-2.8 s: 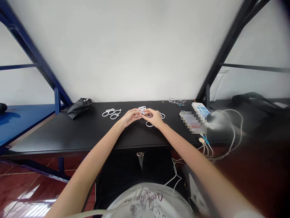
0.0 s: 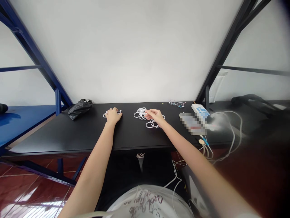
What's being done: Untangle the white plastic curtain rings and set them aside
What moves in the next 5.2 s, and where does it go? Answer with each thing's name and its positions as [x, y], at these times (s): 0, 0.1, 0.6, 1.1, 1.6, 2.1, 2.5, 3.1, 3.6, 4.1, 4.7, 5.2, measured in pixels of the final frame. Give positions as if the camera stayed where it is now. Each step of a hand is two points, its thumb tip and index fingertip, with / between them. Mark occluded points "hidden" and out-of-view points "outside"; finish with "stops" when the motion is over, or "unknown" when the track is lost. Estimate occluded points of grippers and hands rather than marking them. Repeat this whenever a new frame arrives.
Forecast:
white plastic curtain ring: [137, 115] [137, 115] [138, 115] [138, 116] [138, 114] [140, 113] [140, 112] [142, 112] [142, 114] [142, 114] [128, 108] [116, 112]
left hand: [121, 113]/[118, 112] [121, 113]/[118, 112] [143, 118]/[142, 116] [142, 118]/[141, 118] [142, 116]/[141, 115] [141, 113]/[140, 112] [139, 112]/[138, 111] [138, 111]/[139, 109] [144, 115]/[145, 112] [144, 115]/[145, 113] [131, 110]/[128, 105] [120, 112]/[115, 112]

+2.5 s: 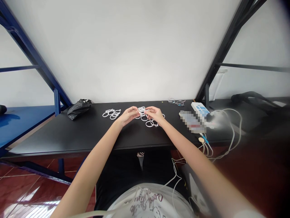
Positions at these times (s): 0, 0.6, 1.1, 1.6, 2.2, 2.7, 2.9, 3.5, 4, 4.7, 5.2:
white plastic curtain ring: [140, 111] [141, 111] [141, 112] [141, 113] [127, 107] [116, 111] stops
left hand: [139, 111]/[137, 110] [138, 110]/[139, 108] [143, 114]/[144, 111] [143, 114]/[144, 112] [131, 109]/[128, 104] [119, 111]/[115, 111] [121, 110]/[118, 109] [139, 118]/[138, 114] [143, 111]/[143, 117] [144, 113]/[144, 116] [142, 112]/[139, 119]

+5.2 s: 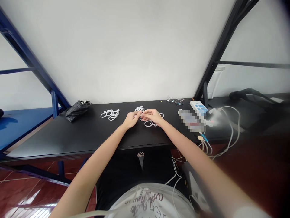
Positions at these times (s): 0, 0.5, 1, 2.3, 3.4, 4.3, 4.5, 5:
white plastic curtain ring: [140, 114] [139, 114] [139, 114] hidden hidden [121, 116] stops
left hand: [141, 111]/[138, 119] [139, 113]/[137, 119] [139, 113]/[137, 119] [126, 110]/[126, 112] [135, 112]/[133, 113] [141, 118]/[141, 117] [139, 118]/[140, 118] [138, 119]/[139, 118]

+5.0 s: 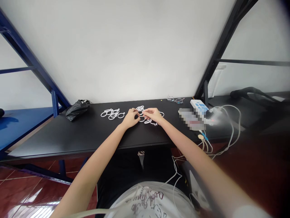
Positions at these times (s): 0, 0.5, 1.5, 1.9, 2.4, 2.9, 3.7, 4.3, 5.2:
white plastic curtain ring: [141, 119] [138, 119] [137, 113] [137, 114] [136, 112] [137, 111] [134, 112] [136, 112] [139, 114]
left hand: [139, 118]/[139, 117] [138, 117]/[138, 117] [139, 115]/[138, 114] [140, 114]/[139, 115] [138, 113]/[137, 113] [139, 112]/[138, 109] [136, 110]/[135, 109] [140, 111]/[137, 111] [139, 111]/[138, 112]

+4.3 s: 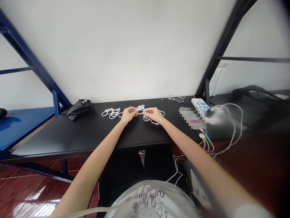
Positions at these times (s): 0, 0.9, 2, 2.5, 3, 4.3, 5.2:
white plastic curtain ring: [137, 111] [139, 113] hidden [118, 110] stops
white plastic curtain ring: hidden hidden hidden [152, 123] [152, 123] [143, 116] [136, 111]
left hand: [140, 110]/[138, 110] [140, 110]/[138, 112] [124, 112]/[125, 112] [146, 116]/[144, 117] [156, 129]/[149, 123] [148, 118]/[145, 120] [138, 104]/[137, 111]
right hand: [141, 113]/[143, 114] [141, 113]/[143, 114] [141, 113]/[143, 115] [142, 113]/[143, 114] [145, 109]/[146, 111] [148, 108]/[147, 110] [142, 111]/[143, 111]

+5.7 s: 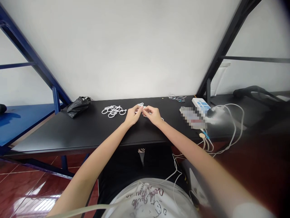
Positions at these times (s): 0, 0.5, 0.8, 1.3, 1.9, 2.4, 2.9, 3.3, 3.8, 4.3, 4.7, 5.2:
white plastic curtain ring: [140, 110] [141, 110] [134, 108] [129, 109] [122, 111] stops
white plastic curtain ring: hidden hidden hidden hidden [158, 120] [157, 120] [155, 120] [155, 119] [144, 109] stops
left hand: [143, 107]/[141, 112] [142, 107]/[141, 115] [137, 104]/[135, 110] [127, 108]/[125, 109] [154, 119]/[153, 116] [154, 123]/[157, 121] [151, 121]/[154, 120] [152, 122]/[153, 122] [147, 109]/[147, 111] [144, 108]/[145, 104] [147, 111]/[146, 106] [144, 107]/[146, 107]
right hand: [142, 110]/[143, 113] [142, 109]/[144, 112] [144, 107]/[145, 108] [145, 106]/[146, 110] [161, 98]/[157, 100] [161, 97]/[157, 101] [160, 98]/[156, 102] [160, 98]/[156, 102] [149, 104]/[147, 103] [145, 107]/[144, 108] [146, 107]/[145, 109] [146, 105]/[146, 106]

